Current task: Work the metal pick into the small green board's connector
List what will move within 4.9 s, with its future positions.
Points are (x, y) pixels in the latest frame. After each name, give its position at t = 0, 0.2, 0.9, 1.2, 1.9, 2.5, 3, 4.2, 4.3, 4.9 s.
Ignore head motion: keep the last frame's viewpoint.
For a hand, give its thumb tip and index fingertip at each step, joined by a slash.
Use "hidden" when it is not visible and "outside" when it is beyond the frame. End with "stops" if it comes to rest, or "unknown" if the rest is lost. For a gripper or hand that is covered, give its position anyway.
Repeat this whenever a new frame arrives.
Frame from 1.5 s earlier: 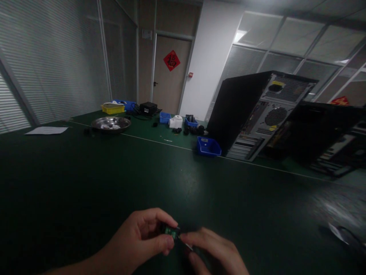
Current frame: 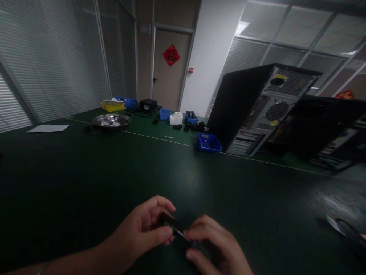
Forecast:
small green circuit board module: (170, 223) (168, 220) (170, 223) (171, 225) (172, 230) (175, 253) (173, 259) (185, 243) (185, 245) (180, 258)
metal pick with dark handle: (192, 242) (195, 236) (196, 239) (195, 241) (195, 243) (198, 234) (197, 236) (206, 244) (208, 249) (205, 264)
left hand: (175, 232)/(175, 217) (174, 226)/(169, 217) (171, 233)/(180, 219) (171, 231)/(183, 221) (174, 236)/(183, 228) (175, 255)/(185, 260) outside/(182, 257) (177, 256)/(184, 224) (180, 265)/(185, 228) outside/(181, 249)
right hand: (187, 253)/(183, 243) (192, 243)/(186, 237) (193, 246)/(187, 241) (193, 245)/(187, 244) (192, 249)/(187, 246) (198, 238)/(191, 236) (194, 245)/(187, 238) (191, 253)/(199, 250) (190, 256)/(202, 255) outside/(196, 268)

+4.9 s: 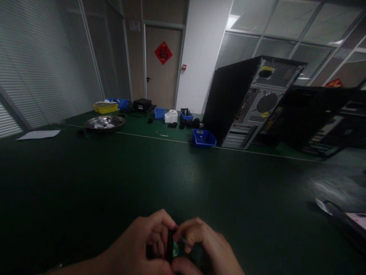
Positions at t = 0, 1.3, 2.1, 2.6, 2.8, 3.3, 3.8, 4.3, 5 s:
small green circuit board module: (173, 248) (169, 252) (166, 236) (166, 220) (165, 215) (167, 219) (164, 218) stops
metal pick with dark handle: (195, 251) (202, 230) (195, 225) (189, 230) (187, 233) (187, 236) stops
left hand: outside/(176, 240) (169, 266)/(176, 243) (168, 249)/(174, 235) (165, 224)/(174, 218) (165, 216)/(173, 214) (168, 221)/(174, 217) (171, 222)/(176, 222) (170, 225)/(175, 221) (168, 227)/(165, 216)
right hand: (178, 267)/(188, 256) (187, 240)/(193, 236) (190, 231)/(186, 225) (187, 240)/(178, 226) (184, 244)/(174, 228) (183, 246)/(171, 229) (182, 245)/(172, 229) (180, 255)/(173, 231) (184, 245)/(174, 230)

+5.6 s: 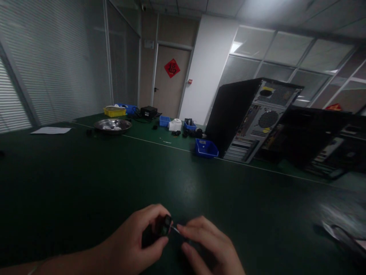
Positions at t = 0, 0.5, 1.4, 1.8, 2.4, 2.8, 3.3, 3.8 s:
left hand: (166, 239)/(174, 230) (162, 232)/(177, 225) (167, 229)/(180, 221) (167, 230)/(177, 221) (172, 221)/(174, 218) (171, 216)/(174, 215) (170, 222)/(170, 220) (169, 222)/(169, 219)

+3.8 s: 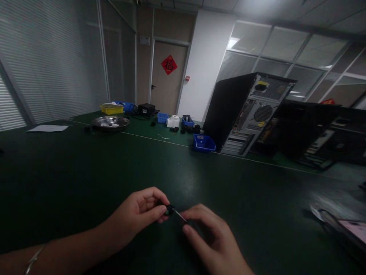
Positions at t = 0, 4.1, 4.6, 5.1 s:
small green circuit board module: (169, 210) hidden hidden (173, 228)

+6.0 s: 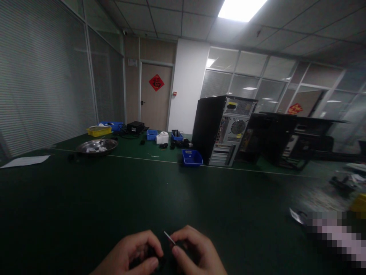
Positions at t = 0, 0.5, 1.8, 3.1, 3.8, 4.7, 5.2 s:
small green circuit board module: (160, 263) (160, 264) (156, 251) (158, 257) stops
left hand: (160, 265)/(161, 260) (160, 266)/(161, 261) (158, 248)/(159, 247) (156, 260)/(156, 256) stops

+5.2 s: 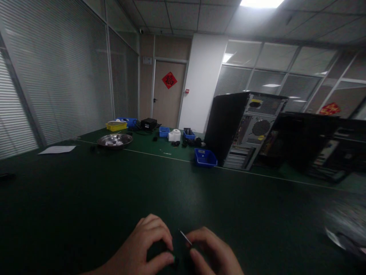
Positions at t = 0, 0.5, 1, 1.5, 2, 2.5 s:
small green circuit board module: (174, 259) (174, 260) (174, 257) (168, 250) (166, 240) (171, 248)
metal pick with dark handle: (194, 248) (193, 248) (193, 247) (190, 254) (187, 256) (189, 260)
left hand: (171, 262)/(171, 258) (171, 261)/(172, 257) (170, 260)/(172, 257) (166, 258)/(169, 252) (169, 248)/(170, 236) (171, 246)/(170, 243)

